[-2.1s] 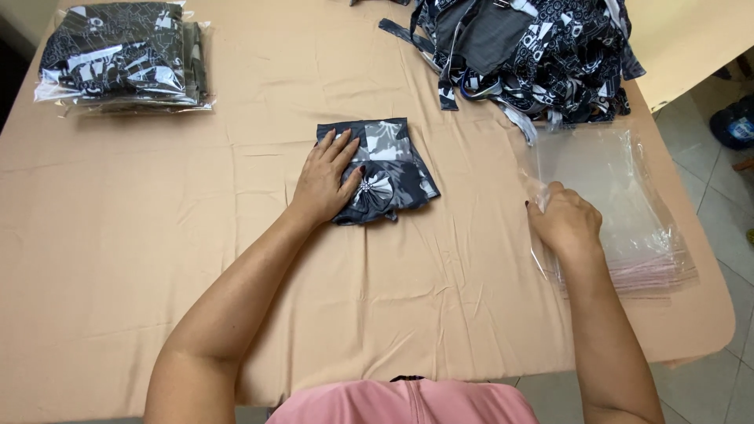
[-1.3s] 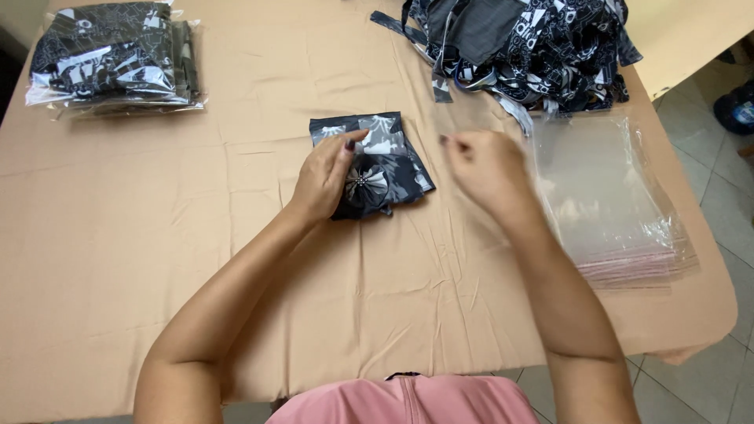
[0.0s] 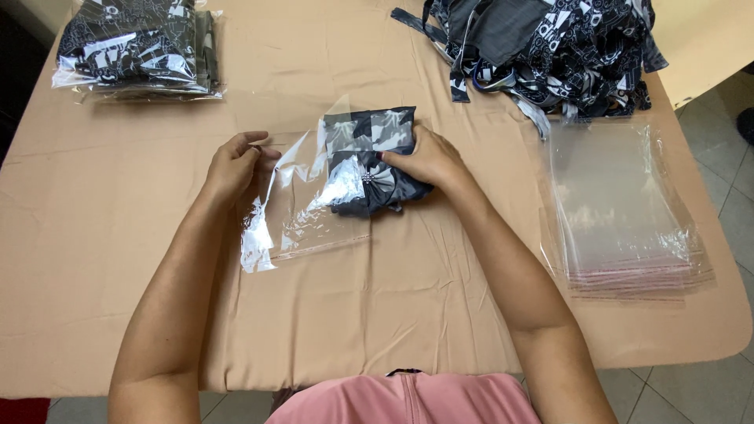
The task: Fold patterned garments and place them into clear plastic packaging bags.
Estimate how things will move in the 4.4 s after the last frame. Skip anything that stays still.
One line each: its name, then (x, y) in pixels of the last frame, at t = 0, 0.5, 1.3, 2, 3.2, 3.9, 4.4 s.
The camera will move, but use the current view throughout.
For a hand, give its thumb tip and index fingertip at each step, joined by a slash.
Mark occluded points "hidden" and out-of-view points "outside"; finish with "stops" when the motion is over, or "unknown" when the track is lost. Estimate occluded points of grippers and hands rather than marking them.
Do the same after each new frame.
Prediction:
folded dark patterned garment with bow: (375, 159) (426, 150) (444, 141) (450, 132) (439, 118) stops
clear plastic packaging bag: (304, 183) (306, 183) (343, 158) (327, 146) (325, 131) (302, 112) (352, 126)
left hand: (257, 153)/(267, 135) (255, 152)/(268, 136) (373, 145)/(412, 126) (422, 150)/(426, 143) (338, 186)/(355, 164) (311, 190)/(311, 166) (331, 191)/(340, 177)
right hand: (378, 156)/(407, 149) (445, 144)/(453, 105) (472, 130)/(466, 141) (421, 168)/(439, 136) (441, 152)/(450, 128) stops

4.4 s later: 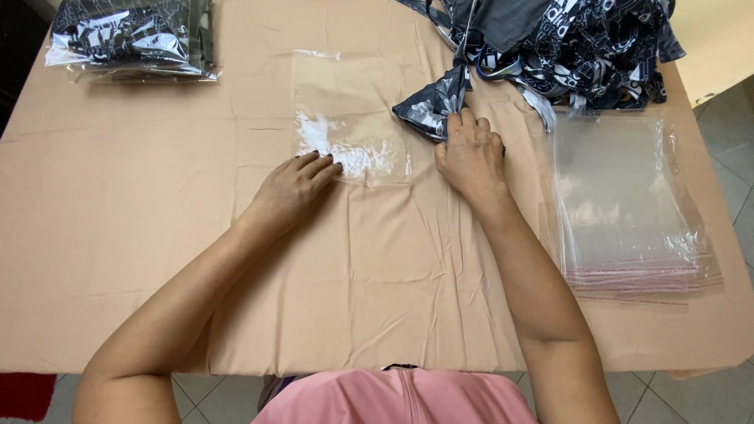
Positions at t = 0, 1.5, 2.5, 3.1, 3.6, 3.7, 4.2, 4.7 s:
folded dark patterned garment with bow: (443, 108) (415, 189) (420, 178) (416, 180) (407, 175) (407, 174) (392, 176) (387, 173)
clear plastic packaging bag: (349, 118) (374, 120) (372, 128) (357, 127) (361, 129) (363, 129) (368, 129) (354, 120)
left hand: (326, 184)/(336, 170) (361, 144)/(370, 145) (382, 168)/(397, 152) (395, 184)/(410, 162) (390, 175)/(401, 144) (390, 178)/(402, 148) (385, 187)/(394, 152) (386, 192)/(395, 155)
right hand: (444, 148)/(454, 124) (456, 201)/(426, 178) (439, 198)/(433, 168) (428, 195)/(425, 165) (423, 186)/(417, 155) (423, 185)/(417, 157) (390, 226)/(405, 161) (420, 218)/(400, 168)

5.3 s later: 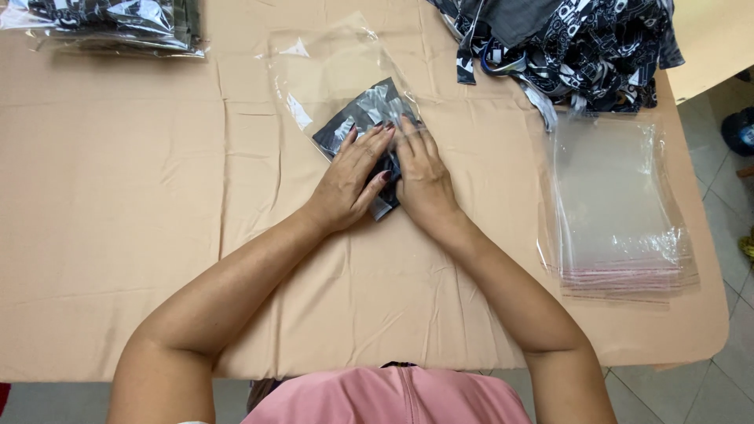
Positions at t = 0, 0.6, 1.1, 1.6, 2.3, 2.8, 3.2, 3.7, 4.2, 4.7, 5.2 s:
folded dark patterned garment with bow: (372, 139) (374, 131) (398, 149) (385, 131) (381, 110) (388, 110) (383, 107) (376, 93) (372, 84) (370, 80) (372, 88)
clear plastic packaging bag: (346, 92) (345, 82) (355, 84) (375, 105) (373, 101) (379, 102) (380, 104) (380, 103) (380, 103) (380, 100) (376, 106)
left hand: (387, 174)/(393, 130) (381, 165)/(387, 124) (378, 161)/(392, 124) (377, 165)/(393, 134) (380, 163)/(392, 128) (385, 170)/(400, 139) (385, 172)/(403, 143) (389, 177)/(403, 142) (391, 176)/(405, 143) (385, 175)/(406, 143) (372, 171)/(402, 150)
right hand: (410, 177)/(394, 131) (399, 192)/(388, 143) (421, 176)/(423, 140) (405, 181)/(404, 134) (384, 187)/(380, 142) (401, 177)/(385, 156) (401, 169)/(382, 153) (381, 152)/(359, 125) (375, 140)/(348, 107) (375, 136)/(345, 101) (369, 149)/(351, 116)

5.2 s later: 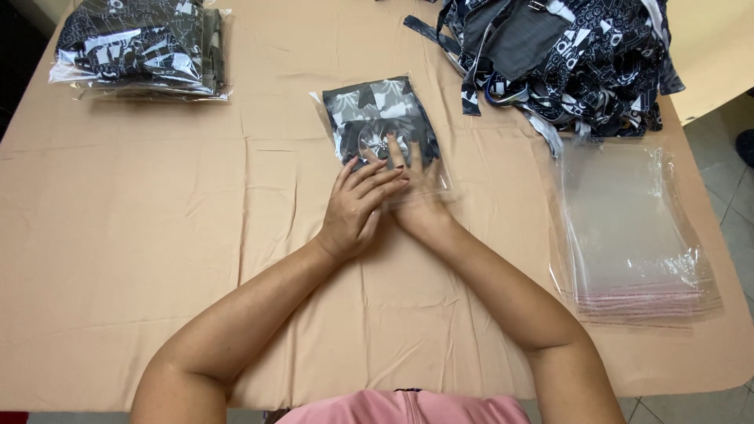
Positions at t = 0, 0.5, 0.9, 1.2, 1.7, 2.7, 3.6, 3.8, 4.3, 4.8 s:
folded dark patterned garment with bow: (379, 124) (394, 130) (404, 135) (397, 132) stops
clear plastic packaging bag: (383, 140) (399, 147) (405, 154) (398, 154) stops
left hand: (380, 201)/(407, 180) (377, 201)/(412, 188) (387, 223)/(411, 194) (370, 136)/(388, 118) (385, 143)/(381, 111) stops
right hand: (377, 179)/(360, 149) (404, 208)/(409, 161) (414, 272)/(407, 256) (440, 129)/(425, 121) (398, 146)/(413, 114) (397, 148)/(412, 118) (402, 145)/(411, 110) (401, 146)/(406, 115) stops

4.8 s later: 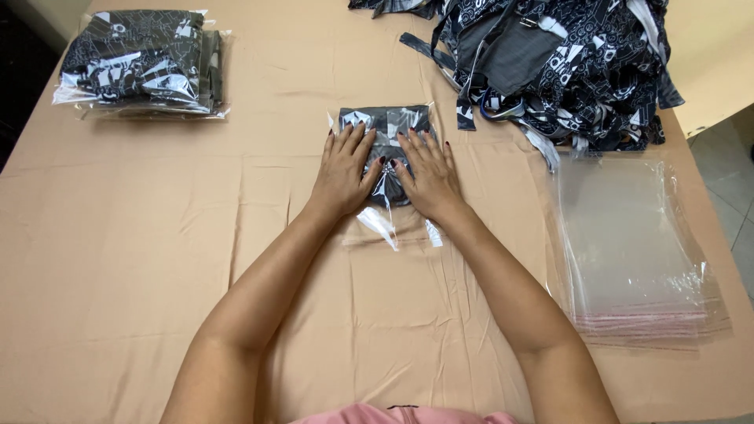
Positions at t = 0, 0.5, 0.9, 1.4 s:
left hand: (381, 162)/(374, 132) (317, 188)/(318, 188) (330, 206)/(330, 208) (325, 198)/(324, 201)
right hand: (396, 165)/(399, 137) (456, 181)/(455, 180) (446, 193)/(446, 200) (447, 189)/(450, 191)

